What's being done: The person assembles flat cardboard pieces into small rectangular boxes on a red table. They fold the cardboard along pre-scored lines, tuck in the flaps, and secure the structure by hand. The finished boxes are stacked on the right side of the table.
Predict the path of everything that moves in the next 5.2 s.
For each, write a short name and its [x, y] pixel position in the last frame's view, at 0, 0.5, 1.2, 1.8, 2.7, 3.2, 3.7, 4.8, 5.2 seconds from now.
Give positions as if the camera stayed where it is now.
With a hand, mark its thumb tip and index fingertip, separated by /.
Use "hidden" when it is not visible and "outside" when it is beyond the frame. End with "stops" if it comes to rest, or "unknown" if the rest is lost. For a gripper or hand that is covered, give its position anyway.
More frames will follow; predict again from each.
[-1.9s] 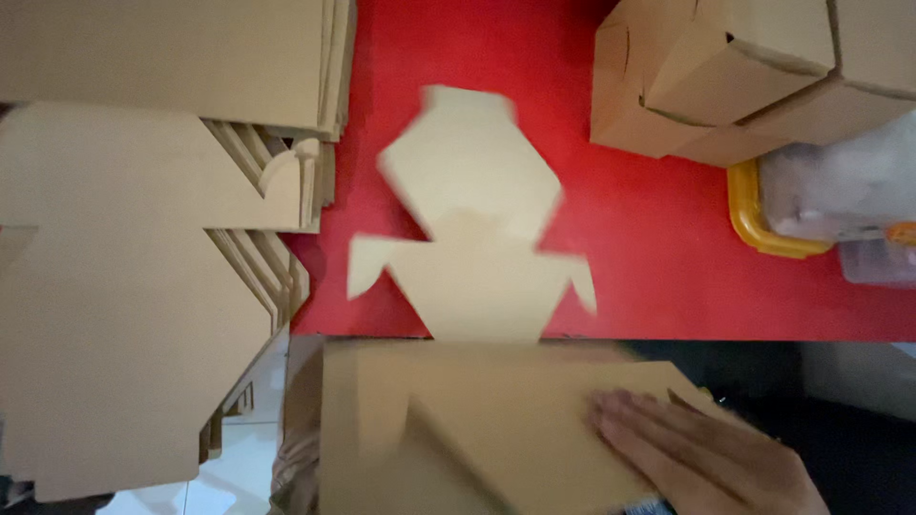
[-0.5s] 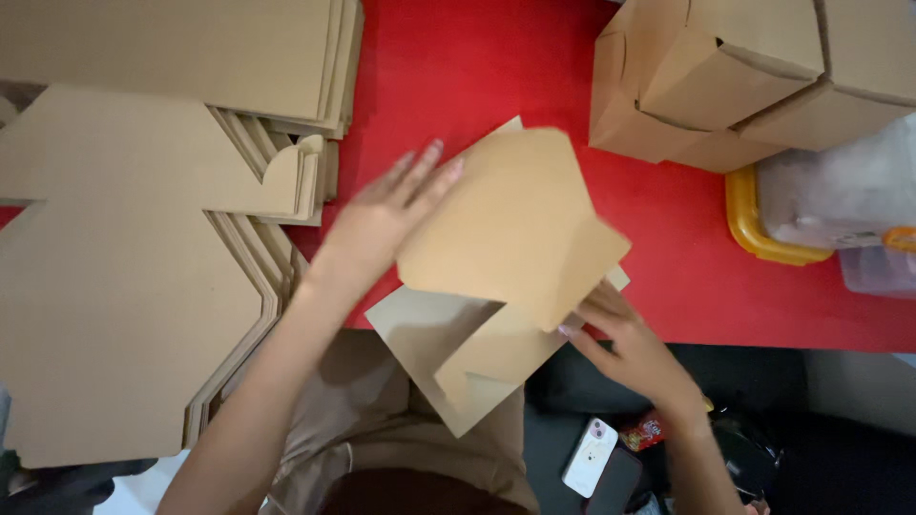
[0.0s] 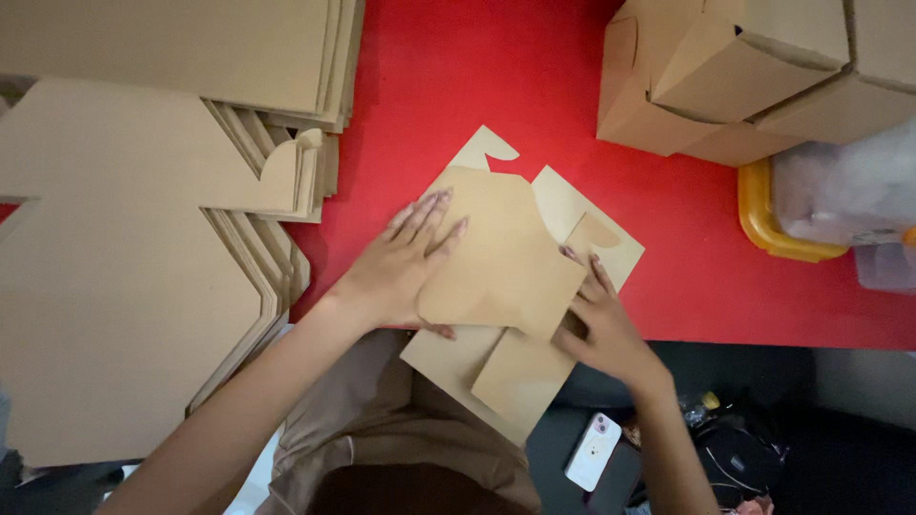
brown die-cut cardboard box blank: [512, 286] [527, 306] [496, 286] [481, 269] [487, 303] [484, 313] [481, 276] [485, 268] [481, 263]
left hand: [445, 339]/[465, 229] [435, 272]/[454, 238] [414, 151]/[396, 107] [457, 92]/[441, 96] [474, 185]/[454, 169] [456, 103]/[446, 150] outside/[397, 65] [530, 301]/[527, 216] [465, 277]/[454, 202]
right hand: [556, 328]/[541, 282] [621, 195]/[607, 124] [564, 119]/[518, 111] [524, 77]/[530, 80] [578, 66]/[524, 85] [490, 126]/[488, 75] [550, 239]/[549, 207] [515, 274]/[534, 217] [480, 256]/[503, 204]

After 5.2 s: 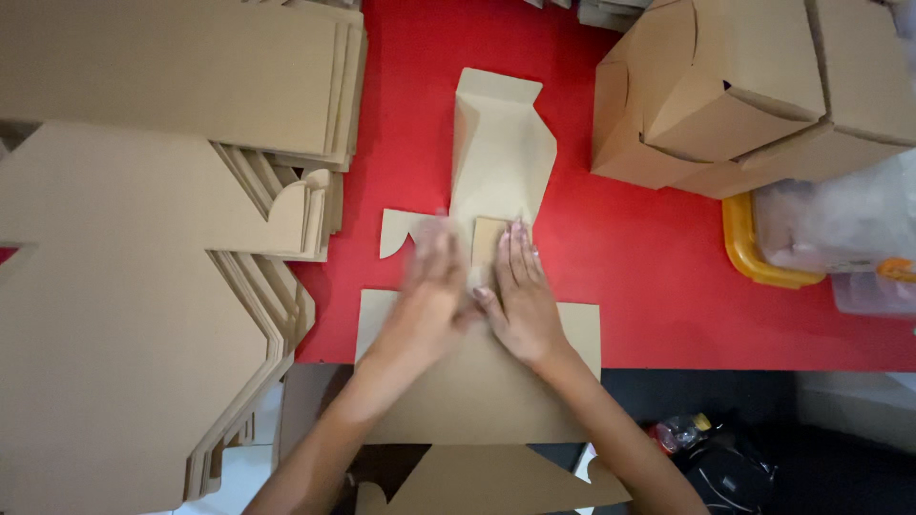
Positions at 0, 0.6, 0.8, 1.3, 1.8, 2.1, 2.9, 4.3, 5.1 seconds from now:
brown die-cut cardboard box blank: [484, 293] [486, 295] [490, 297] [492, 296] [495, 298] [492, 293] [478, 234] [485, 242] [480, 243]
left hand: [468, 307]/[457, 235] [438, 210]/[418, 187] [496, 249]/[468, 189] [534, 249]/[496, 195] [501, 334]/[508, 280] [521, 373]/[519, 308] [518, 331]/[511, 246] [473, 335]/[419, 257] [510, 395]/[505, 285]
right hand: [482, 286]/[504, 235] [509, 275]/[546, 227] [516, 273]/[538, 226] [523, 276]/[535, 226] [641, 349]/[625, 368] [604, 404]/[604, 430] [608, 248]/[589, 196] [454, 309]/[462, 242] [484, 297]/[488, 251]

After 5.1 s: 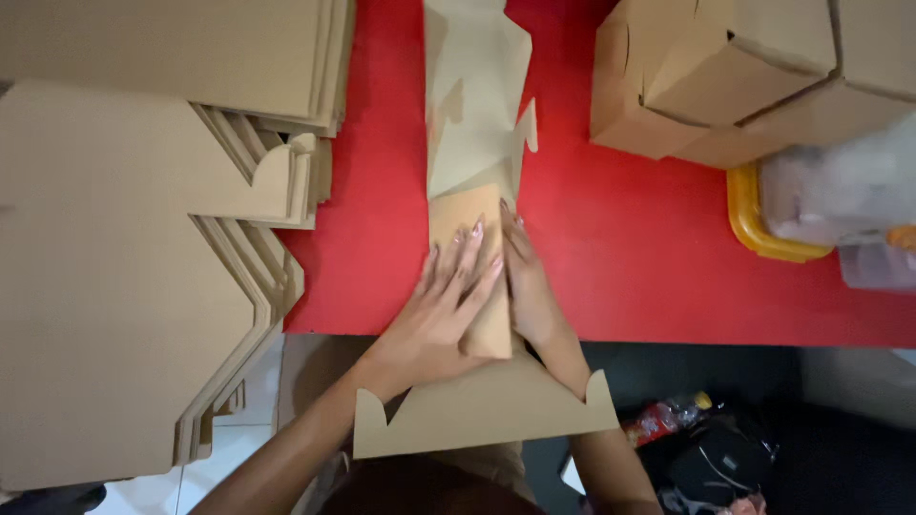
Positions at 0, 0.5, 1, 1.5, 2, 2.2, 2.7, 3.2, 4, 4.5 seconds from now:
brown die-cut cardboard box blank: [472, 215] [495, 246] [501, 263] [494, 254] [488, 240] [493, 244] [495, 240] [488, 232] [495, 214] [475, 209]
left hand: [502, 369]/[497, 256] [396, 428]/[389, 298] [541, 274]/[589, 220] [552, 232]/[551, 240] [534, 256]/[536, 267] [539, 278]/[535, 288] [553, 261]/[549, 273] [557, 246]/[547, 270] [563, 247]/[558, 256] [539, 229]/[532, 244]
right hand: [477, 271]/[481, 223] [578, 301]/[560, 241] [619, 257]/[612, 228] [710, 290]/[694, 265] [627, 381]/[655, 343] [651, 345]/[652, 324] [616, 295]/[607, 290] [645, 301]/[629, 294] [643, 293]/[615, 284] [602, 278]/[584, 265]

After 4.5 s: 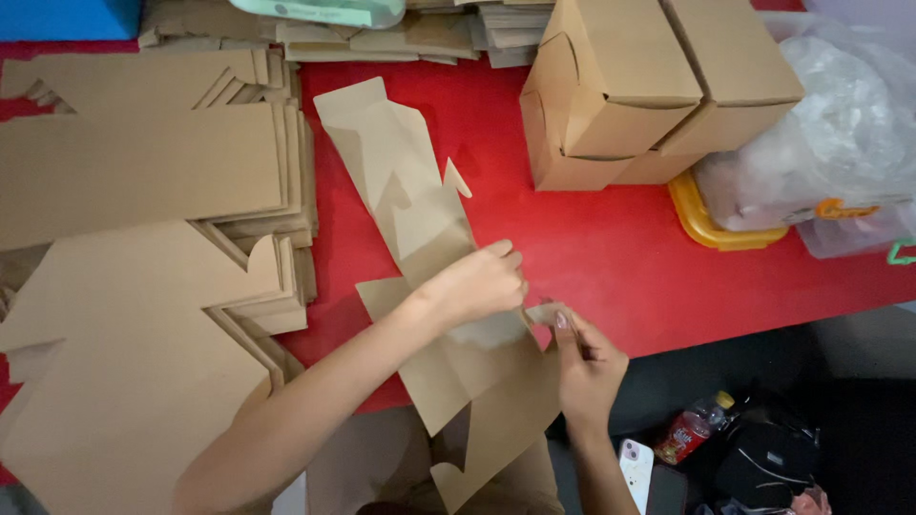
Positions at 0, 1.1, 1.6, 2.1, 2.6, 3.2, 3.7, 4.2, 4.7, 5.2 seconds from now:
brown die-cut cardboard box blank: [441, 279] [439, 271] [439, 266] [441, 265] [436, 270] [436, 269] [435, 269] [439, 271] [429, 262] [431, 256]
left hand: [505, 281]/[503, 295] [509, 281]/[510, 289] [515, 281]/[513, 295] [519, 286]/[518, 293] [525, 291]/[521, 289] [528, 301]/[527, 291] [533, 289]/[531, 288] [534, 333]/[566, 291] [536, 311]/[548, 280] [537, 314]/[542, 281]
right hand: [561, 317]/[543, 309] [555, 319]/[542, 307] [546, 330]/[543, 315] [548, 325]/[545, 308] [551, 308]/[547, 298] [555, 312]/[554, 306] [557, 303]/[557, 301] stops

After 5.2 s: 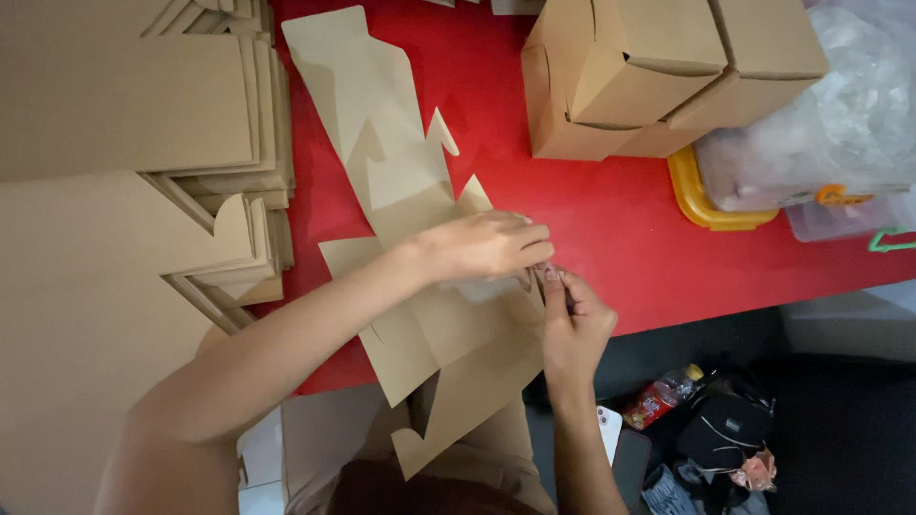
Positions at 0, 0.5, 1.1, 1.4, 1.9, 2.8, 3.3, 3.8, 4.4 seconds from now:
brown die-cut cardboard box blank: [422, 222] [418, 225] [419, 212] [422, 215] [429, 215] [455, 216] [461, 211] [459, 218] [457, 219]
left hand: [531, 287]/[538, 253] [526, 294]/[522, 263] [528, 249]/[517, 247] [521, 258]/[527, 238] [349, 328]/[402, 265] [487, 295]/[473, 298] [487, 289]/[475, 295] [497, 292]/[483, 299] [478, 329]/[457, 318]
right hand: [552, 271]/[541, 266] [563, 304]/[554, 290] [522, 354]/[514, 331] [553, 365]/[533, 322] [510, 432]/[506, 413] [474, 380]/[488, 380] [548, 343]/[552, 352] [508, 320]/[515, 336] [616, 306]/[652, 273]

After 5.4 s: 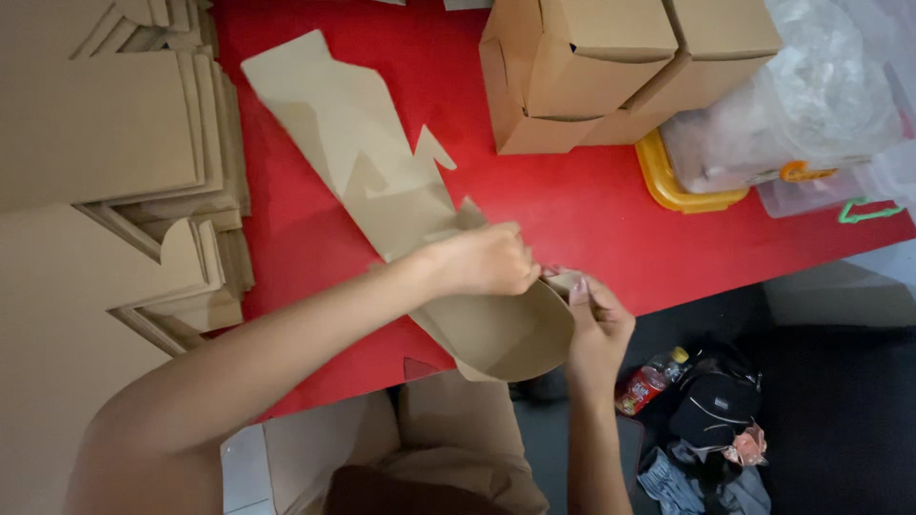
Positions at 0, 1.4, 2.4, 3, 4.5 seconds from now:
brown die-cut cardboard box blank: [418, 229] [425, 225] [422, 214] [419, 211] [443, 313]
left hand: [515, 258]/[506, 277] [517, 253]/[506, 272] [518, 279]/[503, 248] [502, 238]/[512, 197] [390, 361]/[386, 377]
right hand: [576, 274]/[561, 270] [560, 266]/[550, 272] [542, 262]/[516, 266] [501, 282]/[501, 259] [512, 363]/[509, 368]

